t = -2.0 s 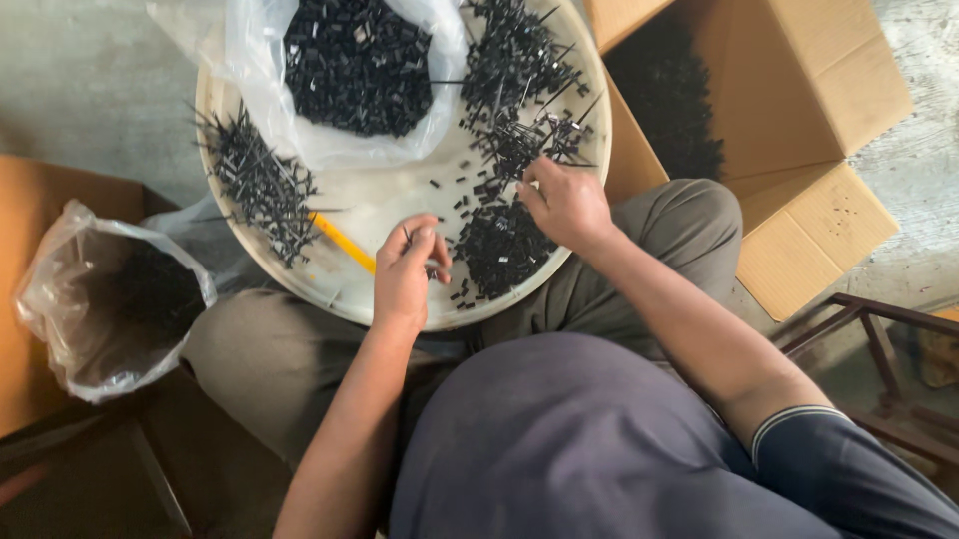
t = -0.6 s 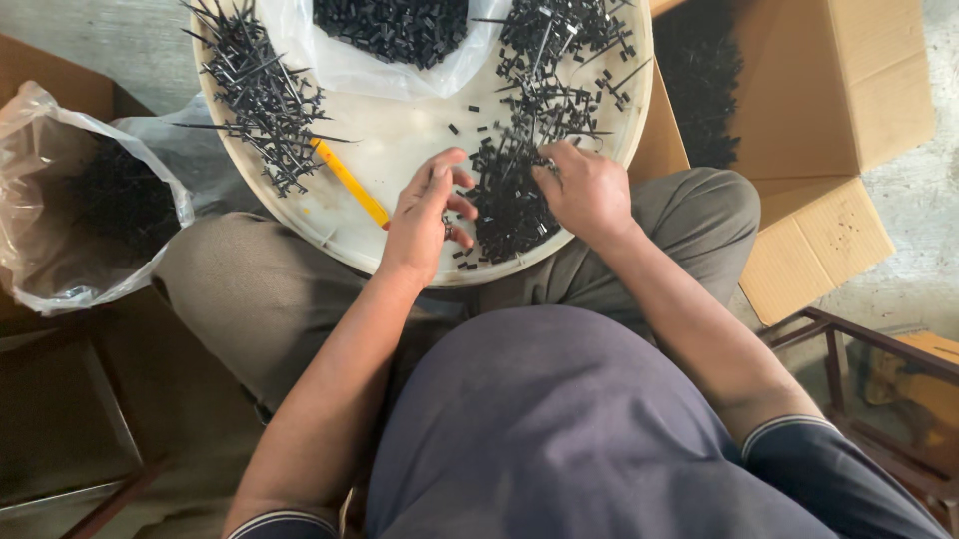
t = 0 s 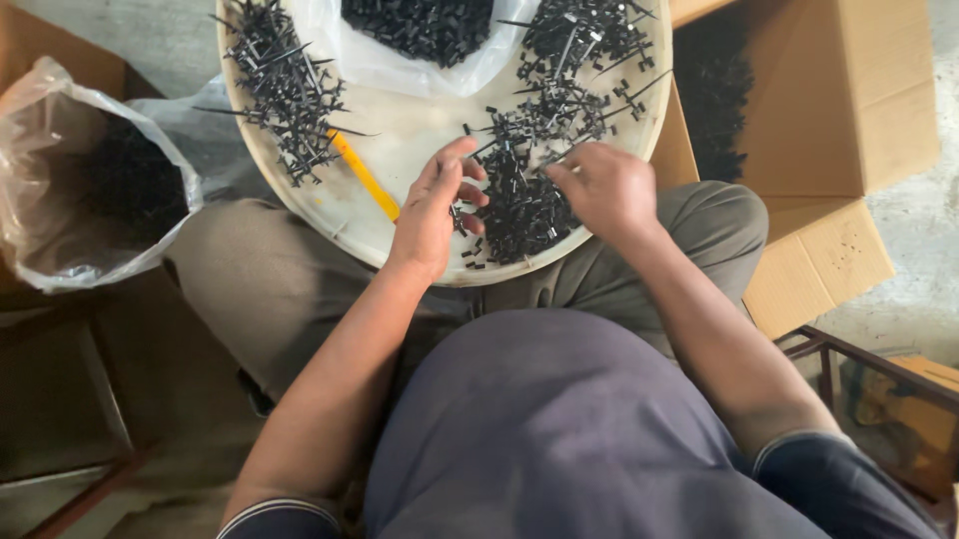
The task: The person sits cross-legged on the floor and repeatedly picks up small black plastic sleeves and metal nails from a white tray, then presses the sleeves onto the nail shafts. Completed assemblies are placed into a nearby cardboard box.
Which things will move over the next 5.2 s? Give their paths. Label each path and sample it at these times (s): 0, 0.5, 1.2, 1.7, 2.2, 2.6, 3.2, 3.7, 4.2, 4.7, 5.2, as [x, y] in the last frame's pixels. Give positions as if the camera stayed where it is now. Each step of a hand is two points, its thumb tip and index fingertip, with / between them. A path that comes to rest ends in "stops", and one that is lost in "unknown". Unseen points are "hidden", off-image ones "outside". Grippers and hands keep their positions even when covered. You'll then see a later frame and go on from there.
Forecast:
bunch of black plastic spiked pins: [456, 216] [480, 208] hidden hidden [466, 185] [473, 188] hidden hidden [454, 187] [446, 197] [458, 209]
left hand: [452, 164]/[472, 147] [485, 174]/[500, 188] [519, 205]/[509, 202] [507, 191]/[499, 191] [481, 180]/[476, 203] [498, 180]/[486, 191] [519, 200]/[505, 205] [516, 197]/[500, 203] [465, 179]/[448, 206] [438, 148]/[450, 146] [467, 177]/[478, 173]
right hand: [555, 167]/[575, 168] [541, 194]/[544, 197] [530, 195]/[540, 196] [523, 198]/[523, 211] [522, 210]/[532, 207] [543, 203]/[532, 193] [516, 204]/[529, 201] [533, 196]/[528, 201] [513, 236]/[530, 233] [580, 157]/[582, 163] [516, 176]/[524, 168]

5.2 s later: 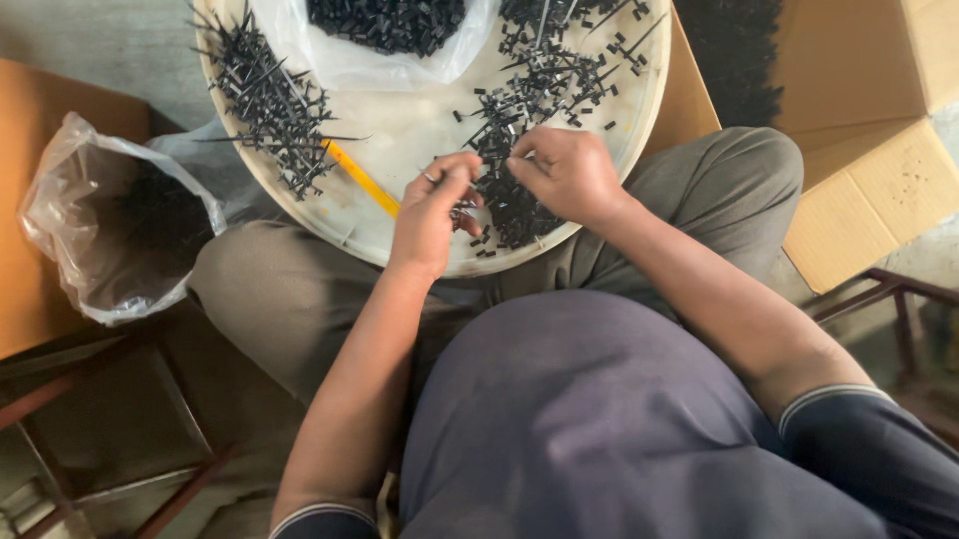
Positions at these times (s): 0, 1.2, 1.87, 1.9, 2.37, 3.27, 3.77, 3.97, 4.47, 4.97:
bunch of black plastic spiked pins: [458, 204] [465, 175] hidden hidden hidden [477, 205] [493, 209] [488, 209] [477, 208] [467, 208]
left hand: [463, 171]/[475, 165] [476, 158]/[478, 164] [544, 208]/[540, 210] [551, 211]/[547, 215] [540, 190]/[532, 195] [502, 181]/[492, 201] [513, 198]/[501, 209] [530, 207]/[516, 215] [519, 203]/[507, 216] [485, 190]/[480, 221]
right hand: [514, 162]/[521, 153] [545, 156]/[534, 171] [540, 186]/[552, 185] [543, 180]/[555, 183] [553, 166]/[550, 179] [533, 199]/[531, 183] [526, 199]/[528, 195] [524, 185]/[530, 200] [516, 214]/[525, 217] [518, 237]/[537, 230]

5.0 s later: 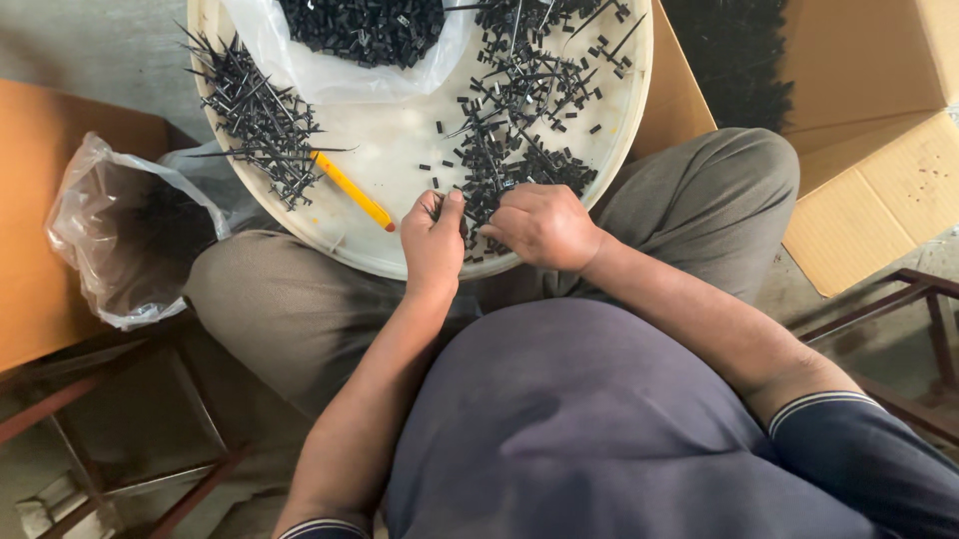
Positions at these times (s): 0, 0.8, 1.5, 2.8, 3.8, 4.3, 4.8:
bunch of black plastic spiked pins: [439, 207] [433, 203] [454, 199] [459, 207] [449, 200] [445, 197] [478, 224]
left hand: [456, 188]/[452, 219] [410, 165]/[428, 182] [471, 186]/[471, 176] [481, 190]/[475, 190] [488, 197]/[478, 197] [470, 181]/[474, 199] [506, 213]/[502, 209]
right hand: [487, 234]/[505, 227] [506, 210]/[510, 199] [490, 179]/[489, 167] [501, 203]/[502, 182] [536, 172]/[525, 180] [505, 213]/[517, 207] [527, 171]/[508, 185]

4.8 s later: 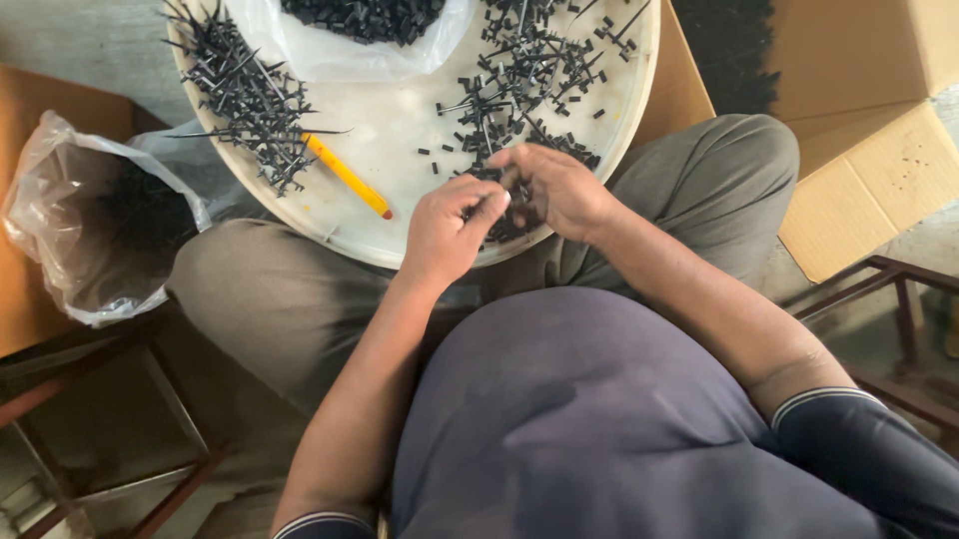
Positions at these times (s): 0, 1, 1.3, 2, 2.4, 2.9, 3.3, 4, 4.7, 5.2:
bunch of black plastic spiked pins: [474, 208] hidden hidden [414, 182] [422, 198] [427, 191] [437, 194] [446, 196] [468, 213] [459, 202]
left hand: [503, 197]/[498, 192] [495, 191]/[487, 188] [496, 190]/[489, 187] [419, 162]/[427, 169] [412, 153]/[416, 178] [433, 162]/[443, 165] [474, 182]/[462, 164] [475, 173]/[468, 170] [487, 183]/[479, 178] [481, 179]/[474, 181]
right hand: [522, 154]/[502, 169] [502, 164]/[509, 186] [519, 151]/[522, 171] [510, 191]/[514, 193] [533, 144]/[535, 133] [487, 130]/[486, 117] [526, 114]/[535, 112] [501, 172]/[511, 174] [510, 147]/[520, 169] [498, 175]/[504, 178]

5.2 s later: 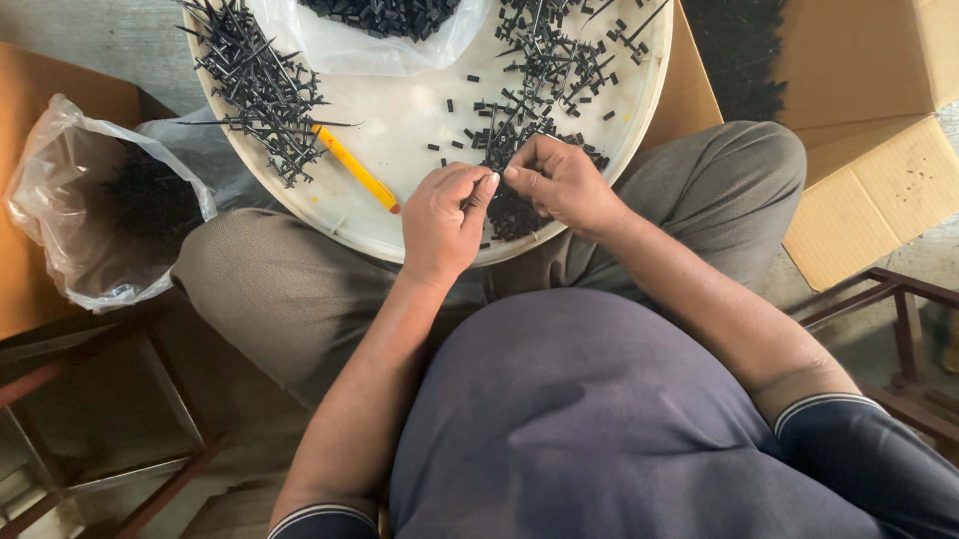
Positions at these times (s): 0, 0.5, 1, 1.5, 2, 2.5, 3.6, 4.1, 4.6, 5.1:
bunch of black plastic spiked pins: [470, 199] [439, 178] [471, 202] [479, 205] [429, 180] [441, 205] hidden hidden hidden hidden
black plastic pin with sleeves: hidden hidden [551, 137] [549, 140] [547, 144] [552, 151] [569, 154] [569, 146] [571, 134] [561, 118]
left hand: [494, 177]/[486, 179] [462, 155]/[470, 179] [504, 178]/[492, 183] [501, 181]/[487, 189] [422, 147]/[435, 168] [436, 158]/[433, 167] outside [384, 488]/[372, 367] [399, 486]/[395, 365] [339, 309]/[339, 315]
right hand: [510, 174]/[516, 177] [521, 172]/[530, 166] [509, 171]/[518, 173] [504, 194]/[512, 206] [521, 181]/[531, 184] [565, 148]/[559, 161] [542, 184]/[543, 193] [534, 180]/[535, 189] [538, 166]/[539, 178] [557, 130]/[553, 146]

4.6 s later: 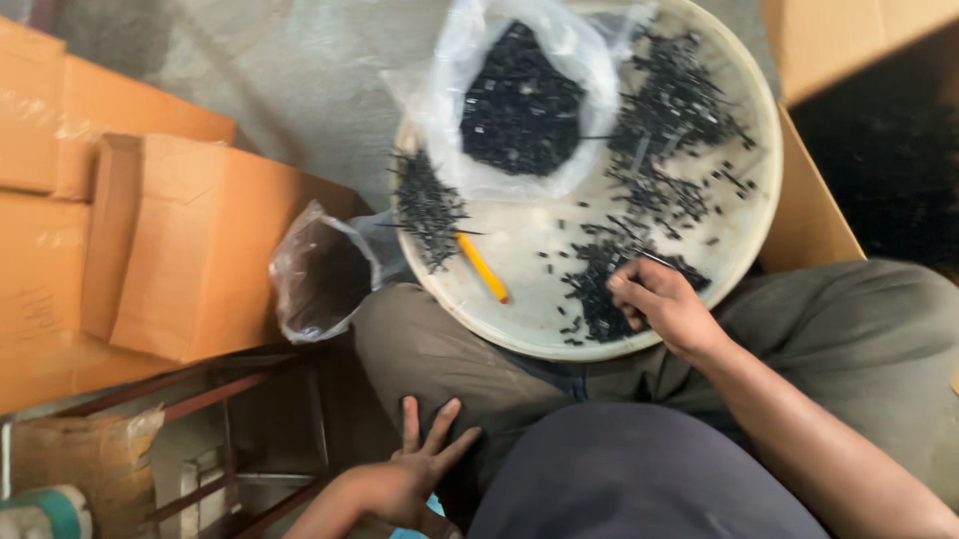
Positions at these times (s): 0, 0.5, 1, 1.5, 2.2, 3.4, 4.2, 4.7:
black plastic pin with sleeves: [647, 256] [639, 243] [627, 247] [634, 248] hidden hidden hidden hidden
small bunch of black pins with sleeves: hidden hidden [583, 250] [553, 264] [587, 292] [550, 279] [578, 280] [561, 274]
left hand: outside/[469, 430] [433, 368]/[434, 373] [585, 256]/[577, 257] [565, 260]/[556, 282] [586, 305]/[580, 303] [569, 277]/[558, 293] stops
right hand: [615, 279]/[616, 289] [634, 252]/[631, 264] [635, 259]/[632, 268] [639, 256]/[631, 267] [596, 284]/[605, 294] [600, 293]/[595, 291] [591, 287]/[595, 300] [581, 310]/[590, 309]

